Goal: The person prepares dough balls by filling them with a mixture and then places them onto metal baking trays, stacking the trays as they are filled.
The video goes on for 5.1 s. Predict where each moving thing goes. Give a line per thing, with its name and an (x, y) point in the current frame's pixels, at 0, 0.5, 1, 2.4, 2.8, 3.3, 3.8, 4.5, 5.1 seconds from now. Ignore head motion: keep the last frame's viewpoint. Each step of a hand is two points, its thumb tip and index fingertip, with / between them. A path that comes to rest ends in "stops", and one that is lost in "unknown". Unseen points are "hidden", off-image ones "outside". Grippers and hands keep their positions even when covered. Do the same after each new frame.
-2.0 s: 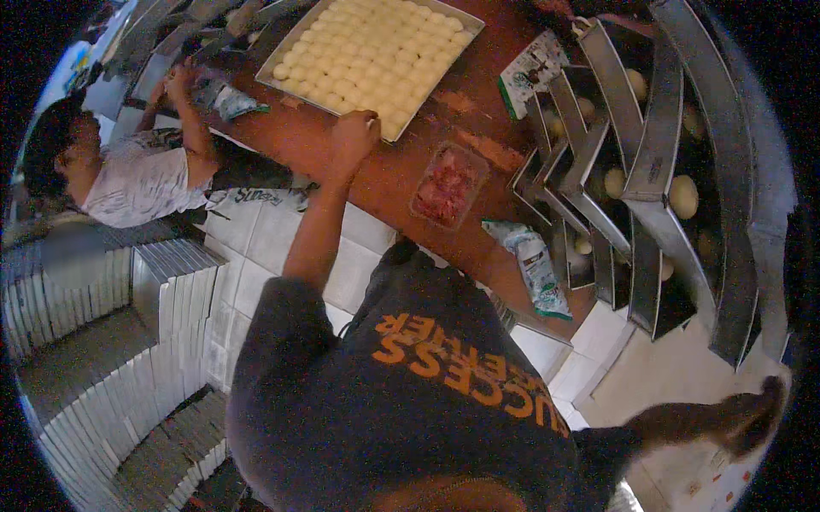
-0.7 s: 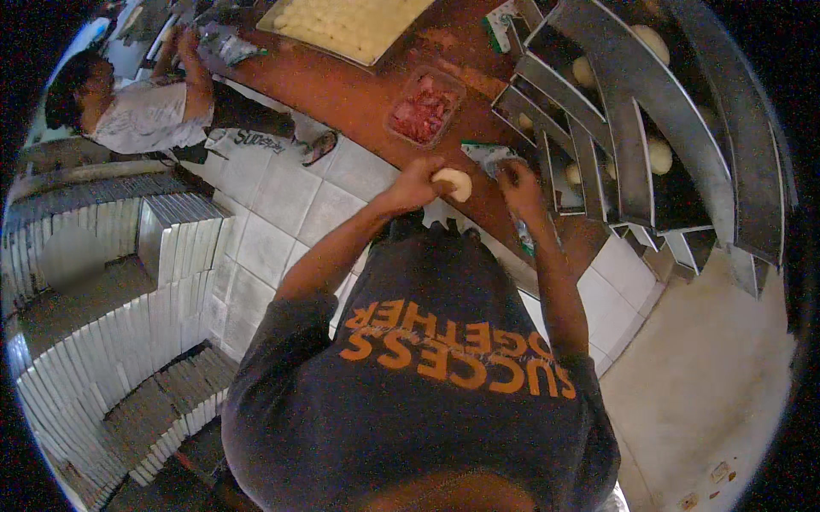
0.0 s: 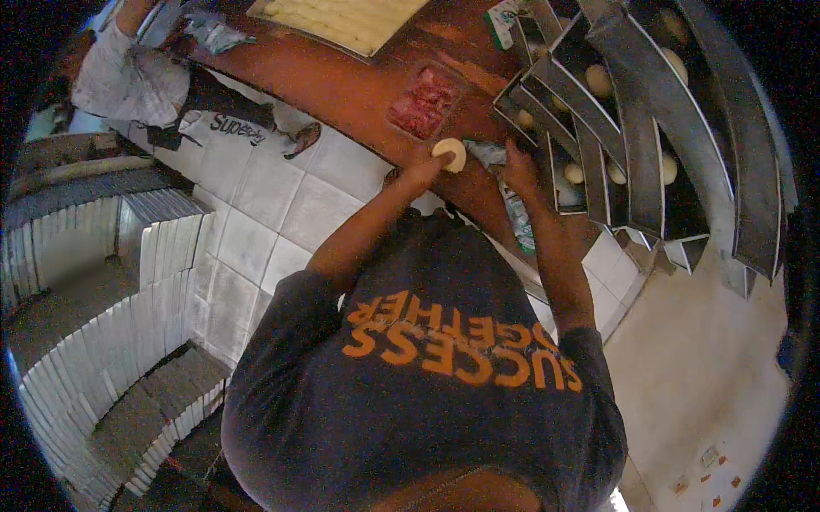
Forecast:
pale dough ball: (448, 155) (457, 149) (447, 133) (598, 254) (612, 262) (614, 267) (614, 265) (606, 258) (597, 264)
green and white filling bag: (509, 192) (512, 189) (505, 186) (566, 243) stops
left hand: (453, 155)/(454, 152) (453, 143)/(459, 139) (427, 127)/(448, 124) (639, 319)/(635, 316) (652, 332)/(648, 327) (653, 333)/(650, 330) (650, 342)/(654, 330) (643, 336)/(647, 324) (624, 339)/(629, 330)
right hand: (500, 168)/(508, 139) (511, 177)/(509, 152) (495, 150)/(503, 134) (625, 328)/(641, 328) (635, 336)/(646, 341) (637, 340)/(651, 341) (640, 343)/(653, 346) (639, 337)/(648, 340) (617, 349)/(629, 353)

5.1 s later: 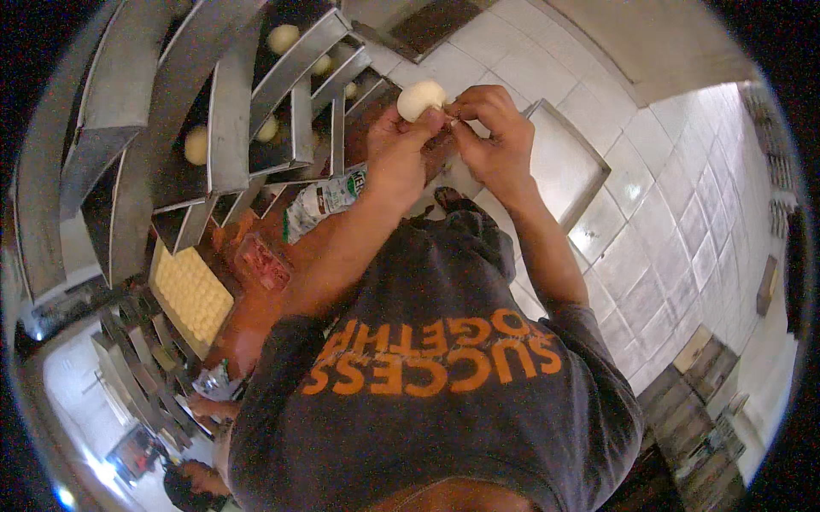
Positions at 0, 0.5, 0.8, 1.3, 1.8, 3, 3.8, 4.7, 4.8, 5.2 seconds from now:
pale dough ball: (422, 101) (474, 125) (472, 106) (450, 69) hidden (124, 173) stops
metal baking tray with buns: hidden hidden hidden (108, 65) (108, 65) (108, 65) hidden hidden hidden (50, 232)
empty metal baking tray: hidden hidden hidden hidden (159, 90) (159, 90) (130, 138) (154, 325) (165, 351) (168, 384)
left hand: (438, 113)/(434, 98) (451, 147)/(459, 124) (463, 115)/(472, 95) (360, 120)/(387, 103) (303, 276)/(303, 269) (236, 305)/(229, 300) (89, 159)/(123, 176) (268, 462)/(265, 460) (285, 477)/(279, 473) outside/(297, 505)
right hand: (451, 124)/(453, 105) (505, 115)/(479, 107) (504, 88)/(475, 87) (449, 31)/(419, 43) unknown

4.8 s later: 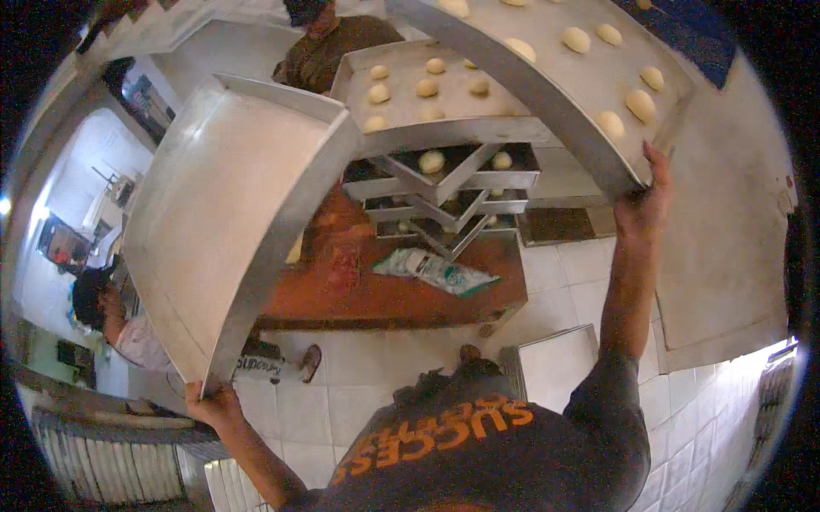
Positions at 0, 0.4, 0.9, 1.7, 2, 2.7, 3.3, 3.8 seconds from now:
pale dough ball: hidden hidden hidden hidden hidden hidden (281, 256) (267, 319)
metal baking tray with buns: (564, 70) (407, 73) (425, 136) stops
empty metal baking tray: (231, 218) (202, 235) (218, 99) (422, 74) (426, 74) (441, 100) stops
left hand: (199, 384)/(197, 376) (186, 430)/(178, 411) (130, 184)/(140, 170) (248, 95)/(254, 105) (402, 120)/(341, 97) (287, 245)/(288, 242) (281, 252)/(281, 252) (258, 316)/(265, 313)
right hand: (648, 144)/(640, 134) (460, 91)/(495, 75) (551, 56)/(546, 44) (538, 26)/(527, 25) (548, 27)/(538, 8) (570, 235)/(560, 232) (387, 287)/(392, 279) (348, 275)/(346, 265)

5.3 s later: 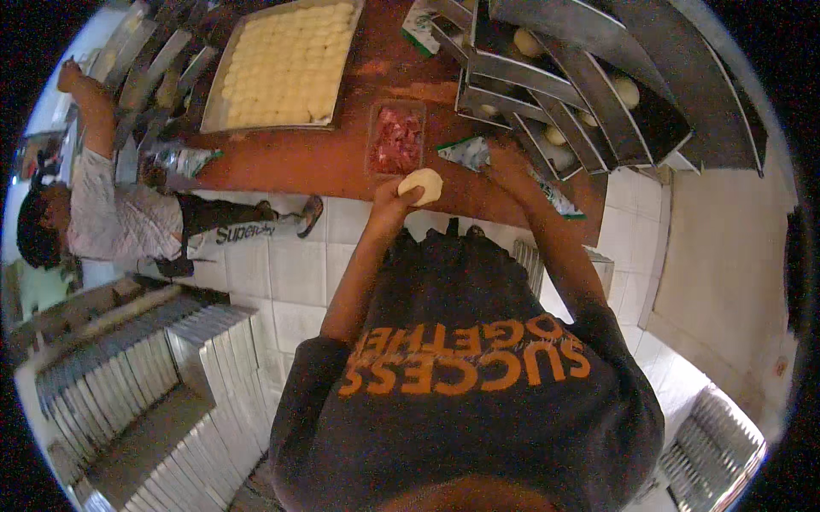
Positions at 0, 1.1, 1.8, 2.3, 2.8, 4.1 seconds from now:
pale dough ball: (422, 187) (441, 157) (409, 126) (443, 145) (554, 200) (675, 291)
green and white filling bag: (510, 169) (506, 172) (525, 177) stops
left hand: (419, 189)/(420, 181) (427, 154)/(438, 148) (379, 130)/(407, 119) (449, 147)/(456, 136) (555, 190)/(564, 203) (669, 297)/(670, 292)
right hand: (484, 165)/(490, 139) (501, 167)/(487, 145) (430, 137)/(433, 125) (450, 168)/(457, 146) (550, 218)/(560, 214) (669, 309)/(678, 313)

